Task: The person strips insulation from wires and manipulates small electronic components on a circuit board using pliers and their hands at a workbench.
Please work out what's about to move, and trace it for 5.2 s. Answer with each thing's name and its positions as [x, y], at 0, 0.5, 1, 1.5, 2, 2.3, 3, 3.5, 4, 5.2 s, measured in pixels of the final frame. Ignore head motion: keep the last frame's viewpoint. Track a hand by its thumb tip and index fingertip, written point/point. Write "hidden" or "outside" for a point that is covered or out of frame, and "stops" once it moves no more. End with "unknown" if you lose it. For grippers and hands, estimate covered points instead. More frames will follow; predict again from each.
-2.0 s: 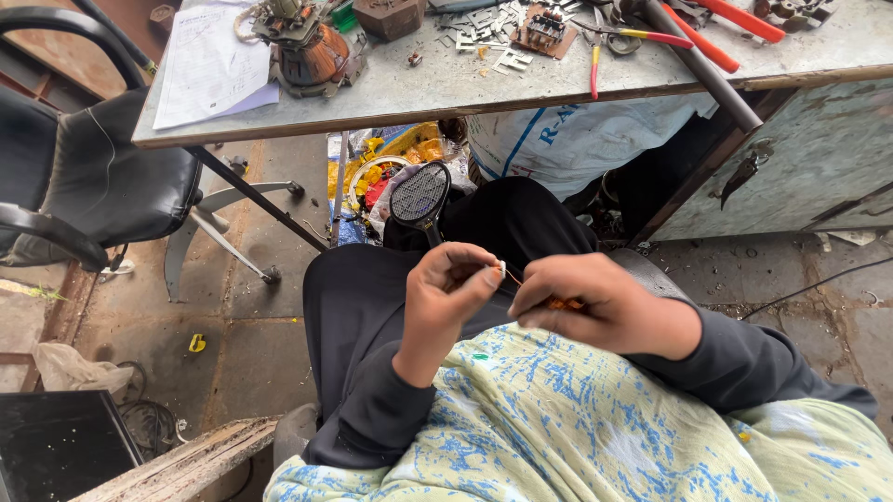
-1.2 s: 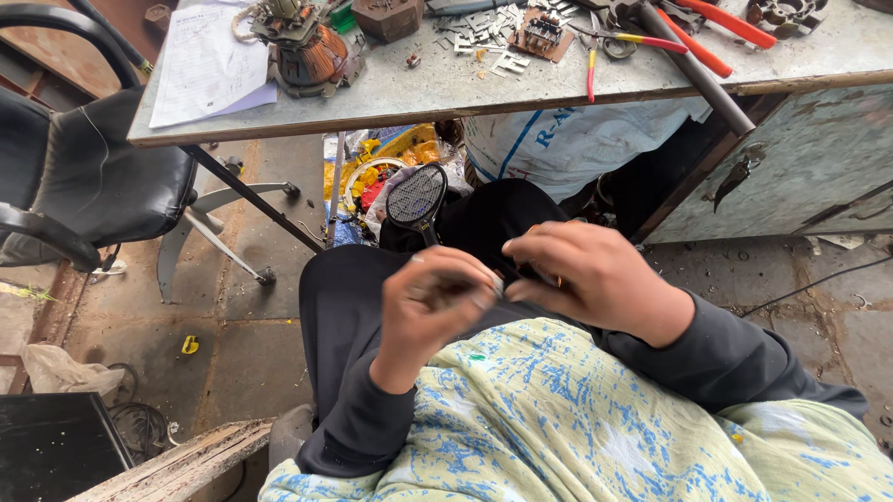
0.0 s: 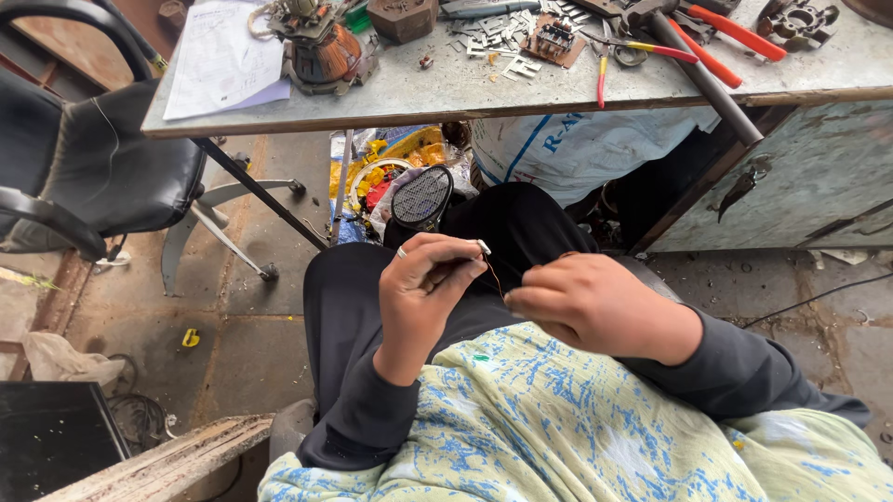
small white bobbin core: [483, 248] [493, 263] [514, 289] [494, 264] [439, 253] [462, 414] [457, 265] [529, 228] [571, 321] [562, 279]
bundle of copper wire: [498, 283] [510, 269] [522, 255] [524, 257] [472, 287] [481, 288] [502, 288] [564, 259] [647, 259] [564, 249]
left hand: [482, 262]/[477, 251] [487, 274]/[482, 263] [500, 296]/[503, 283] [488, 274]/[489, 257] [436, 280]/[431, 267] [458, 403]/[460, 389] [457, 283]/[452, 271] [529, 244]/[524, 226] [558, 329]/[566, 309] [552, 293]/[554, 277]
right hand: [530, 323]/[511, 306] [543, 296]/[522, 281] [552, 236]/[528, 216] [555, 255]/[549, 241] [529, 328]/[506, 317] [482, 372]/[456, 353] [536, 329]/[533, 321] [605, 302]/[600, 282] [604, 282]/[613, 260] [576, 257]/[576, 244]

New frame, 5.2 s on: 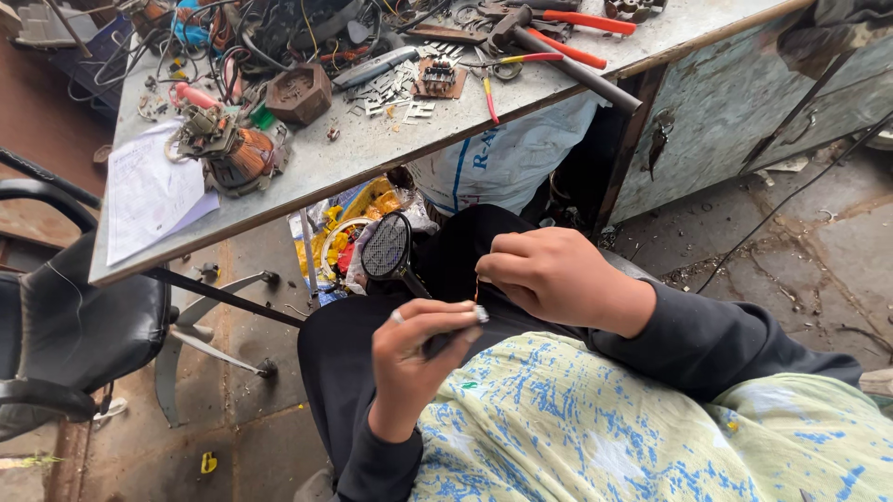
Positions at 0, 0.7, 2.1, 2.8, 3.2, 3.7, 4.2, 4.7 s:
small white bobbin core: [480, 315] [456, 310] [433, 298] [456, 304] [443, 297] [439, 296] stops
bundle of copper wire: [477, 286] [477, 294] [457, 293] [452, 287] [450, 299] [447, 315] stops
left hand: [476, 331]/[470, 316] [455, 326]/[442, 303] [431, 309]/[420, 299] [451, 317]/[443, 306] [440, 311]/[432, 303] [437, 310]/[428, 302] [429, 304]/[421, 297] [433, 303]/[423, 296]
right hand: [491, 289]/[485, 279] [494, 285]/[498, 268] [467, 312]/[458, 303] [476, 292]/[442, 270] [474, 315]/[463, 303] [478, 339]/[455, 331] [472, 323]/[458, 313] [473, 322]/[459, 314]

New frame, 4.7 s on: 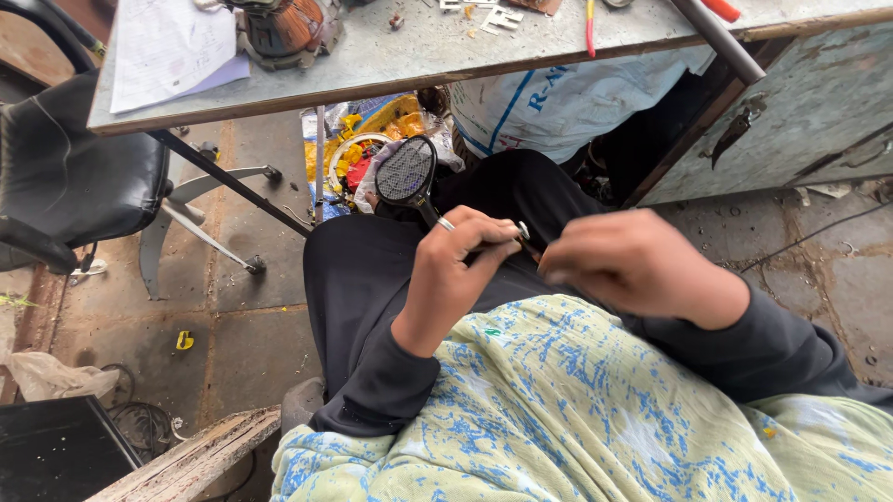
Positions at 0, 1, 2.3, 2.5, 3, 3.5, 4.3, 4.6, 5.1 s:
small white bobbin core: [522, 231] [527, 239] [538, 251] [509, 215] [516, 223] [549, 264] [532, 266] [524, 268] [510, 215]
bundle of copper wire: [533, 252] hidden [543, 229] [528, 244] [536, 244] [625, 199] [619, 225] [604, 261] [623, 256]
left hand: [516, 244]/[509, 233] [518, 254]/[512, 244] [527, 265]/[522, 250] [506, 230]/[497, 219] [513, 239]/[504, 228] [537, 275]/[537, 261] [519, 273]/[519, 256] [513, 272]/[509, 253] [515, 229]/[510, 223]
right hand: [562, 274]/[550, 262] [560, 283]/[536, 261] [553, 231]/[551, 215] [561, 265]/[552, 246] [570, 265]/[561, 252] [577, 206]/[599, 196] [604, 197]/[607, 204] [577, 286]/[579, 279] [599, 289]/[605, 273]

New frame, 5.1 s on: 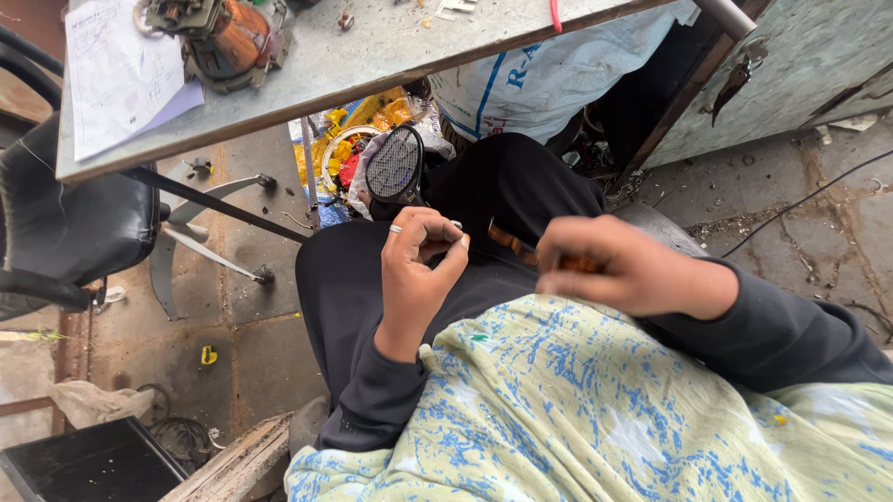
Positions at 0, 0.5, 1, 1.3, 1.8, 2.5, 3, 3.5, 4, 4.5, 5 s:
bundle of copper wire: [569, 261] [565, 206] [561, 163] [508, 175] [421, 195] [391, 183] outside hidden hidden hidden hidden
left hand: [464, 239]/[456, 235] [496, 170]/[493, 158] [518, 53]/[531, 52] [509, 85]/[579, 85] [378, 142]/[403, 159] [334, 159]/[384, 113] [336, 81]/[324, 54] [363, 48]/[341, 15] [341, 41]/[332, 26] [339, 37]/[334, 26] outside
right hand: [546, 299]/[554, 279] [561, 223]/[601, 218] [585, 155]/[595, 174] [515, 159]/[517, 143] [457, 223]/[441, 193] [387, 191]/[364, 175] outside outside outside outside outside

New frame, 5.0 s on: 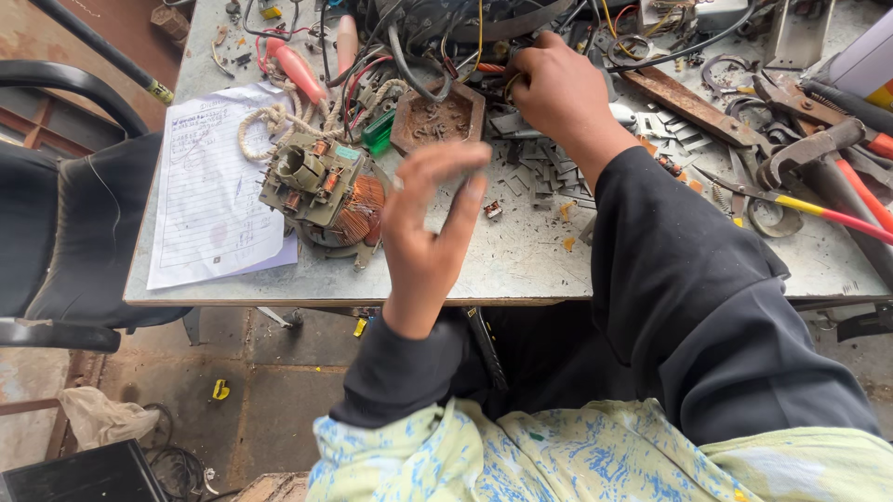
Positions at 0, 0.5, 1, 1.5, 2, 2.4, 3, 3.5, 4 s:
bundle of copper wire: hidden hidden [545, 54] [546, 67] [547, 79] [547, 91] [555, 88] [554, 51] hidden
small dark coil component: hidden hidden hidden hidden hidden [518, 53] [508, 50] [509, 52] [491, 42]
left hand: [481, 179]/[482, 157] [464, 4]/outside [503, 64]/[498, 21] [486, 34]/[481, 16] [471, 33]/[468, 22] [515, 65]/[510, 57] [501, 49]/[506, 51] [507, 52]/[511, 51] [497, 48]/[497, 32]
right hand: [520, 81]/[513, 73] [517, 94]/[518, 77] [522, 56]/[524, 44] [505, 98]/[488, 90] [503, 76]/[499, 66] [529, 51]/[526, 50] [536, 44]/[531, 44] [515, 60]/[512, 45] unknown

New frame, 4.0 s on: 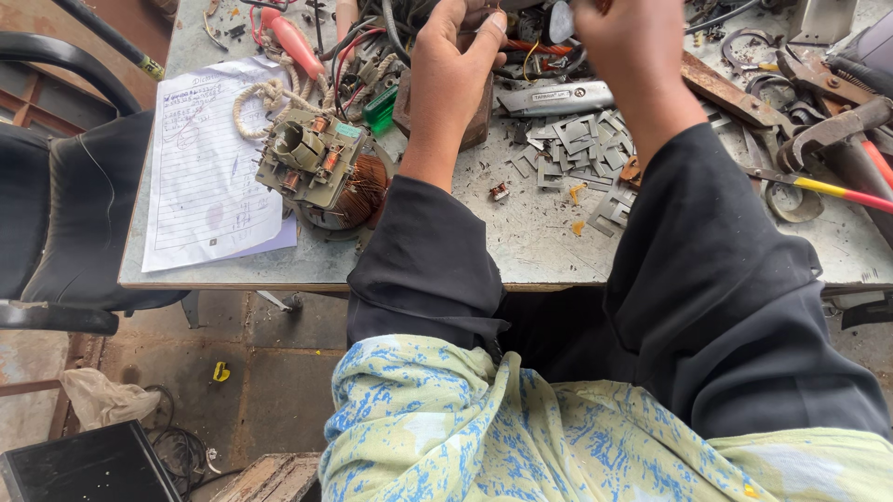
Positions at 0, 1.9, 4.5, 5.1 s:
small dark coil component: [491, 13] [509, 23] hidden hidden
left hand: [498, 18]/[498, 1] [511, 29]/[513, 28] [465, 0]/[486, 7] [452, 5]/[469, 25]

